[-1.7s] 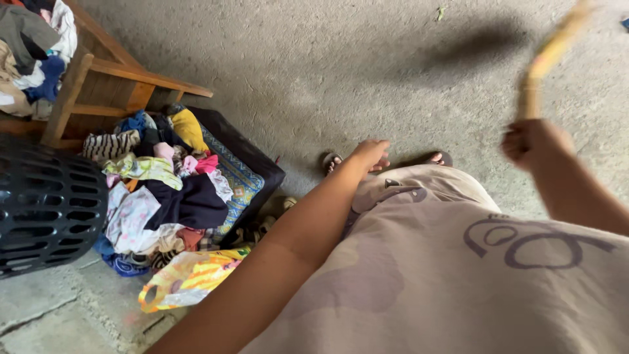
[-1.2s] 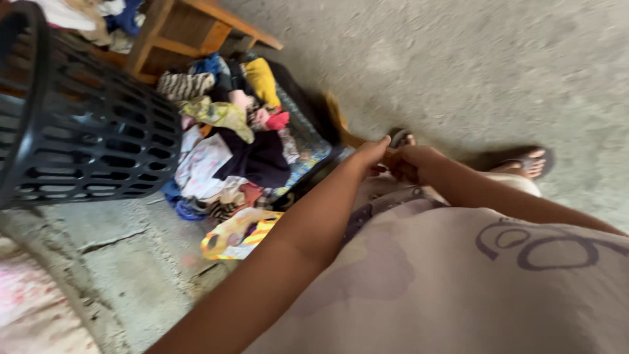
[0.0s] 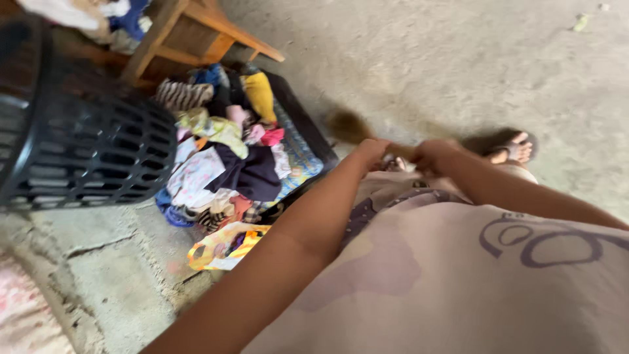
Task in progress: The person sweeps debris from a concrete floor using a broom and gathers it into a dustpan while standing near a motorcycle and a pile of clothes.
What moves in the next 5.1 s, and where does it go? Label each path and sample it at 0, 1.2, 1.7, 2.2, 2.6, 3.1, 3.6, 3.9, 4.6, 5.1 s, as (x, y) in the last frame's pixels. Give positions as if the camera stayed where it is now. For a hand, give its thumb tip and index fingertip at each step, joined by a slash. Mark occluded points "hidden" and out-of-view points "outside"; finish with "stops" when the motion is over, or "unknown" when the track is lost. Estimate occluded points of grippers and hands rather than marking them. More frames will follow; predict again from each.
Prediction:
straw broom: (362, 136) (621, 91) outside (326, 103) (470, 40) (353, 29) (492, 28) outside outside outside
left hand: (389, 142)/(388, 152) (555, 87)/(544, 94) (502, 100)/(495, 109) (394, 95)/(398, 118) (351, 99)/(353, 114) (374, 78)/(378, 91) (402, 61)/(402, 76) (487, 29)/(472, 46) outside/(580, 28) outside/(563, 21)
right hand: (409, 157)/(414, 162) outside outside (389, 123)/(408, 111) (498, 103)/(522, 97) (422, 71)/(433, 76) (563, 82)/(562, 85) outside outside outside

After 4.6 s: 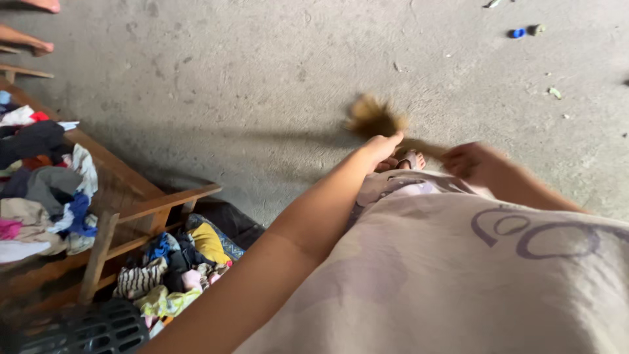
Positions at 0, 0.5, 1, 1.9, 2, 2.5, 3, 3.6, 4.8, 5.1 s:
straw broom: (381, 126) (493, 62) (419, 105) (265, 143) (304, 127) (366, 73) (280, 111) (497, 7) (320, 69) (210, 148)
left hand: (400, 135)/(399, 150) (393, 134)/(389, 144) (383, 135)/(383, 141) (274, 149)/(282, 157) (274, 148)/(281, 156) (291, 133)/(295, 142) (312, 94)/(323, 116) (341, 68)/(349, 92) (299, 104)/(312, 125) (253, 130)/(272, 148)
right hand: (456, 153)/(454, 156) (480, 131)/(490, 132) (471, 126)/(470, 126) (317, 152)/(314, 154) (351, 135)/(347, 138) (375, 114)/(380, 116) (344, 133)/(330, 127) (505, 61)/(500, 66) (333, 122)/(339, 121) (273, 156)/(268, 154)

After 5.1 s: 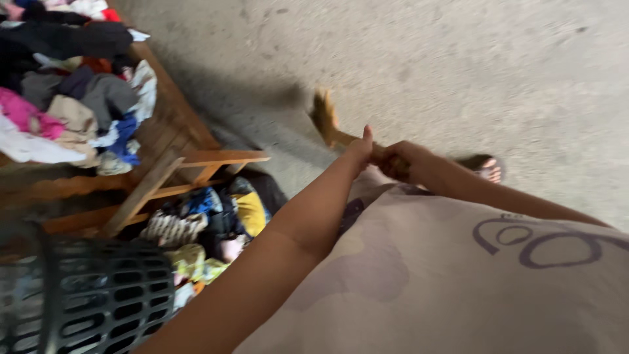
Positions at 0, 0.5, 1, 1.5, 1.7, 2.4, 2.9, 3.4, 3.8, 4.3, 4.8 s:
straw broom: (332, 132) (512, 93) (269, 169) (431, 86) (556, 84) (519, 58) outside (595, 18) outside outside outside
left hand: (370, 125)/(373, 148) (340, 128)/(344, 150) (312, 141)/(329, 155) (342, 106)/(351, 128) (381, 88)/(382, 111) (539, 59)/(516, 84) (593, 39)/(558, 68) (619, 23)/(577, 52) (557, 19)/(530, 49) outside/(524, 21) outside
right hand: (405, 168)/(396, 162) (485, 129)/(495, 130) (326, 159)/(330, 165) (504, 104)/(492, 111) (600, 98)/(581, 108) (594, 117)/(583, 119) outside outside outside outside outside

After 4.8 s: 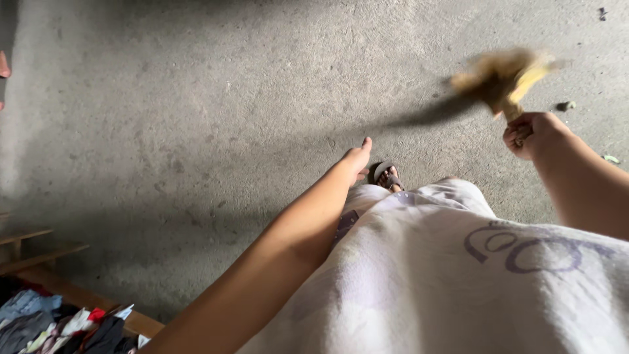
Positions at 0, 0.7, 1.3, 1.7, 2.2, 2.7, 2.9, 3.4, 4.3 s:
straw broom: (505, 93) (341, 140) (591, 7) (436, 96) outside (499, 87) (625, 33) (481, 26) (505, 12)
left hand: (369, 139)/(366, 151) (371, 134)/(369, 149) (446, 99)/(437, 119) (475, 85)/(464, 104) (467, 88)/(458, 108) (489, 79)/(476, 98) (474, 90)/(462, 110) (435, 97)/(430, 116) (382, 89)/(377, 104)
right hand: (516, 125)/(512, 125) (400, 162)/(400, 165) (569, 83)/(577, 82) (529, 112)/(529, 115) (613, 49)/(608, 54) (623, 87)/(612, 88) outside (493, 83)/(498, 89) (494, 56)/(504, 57)

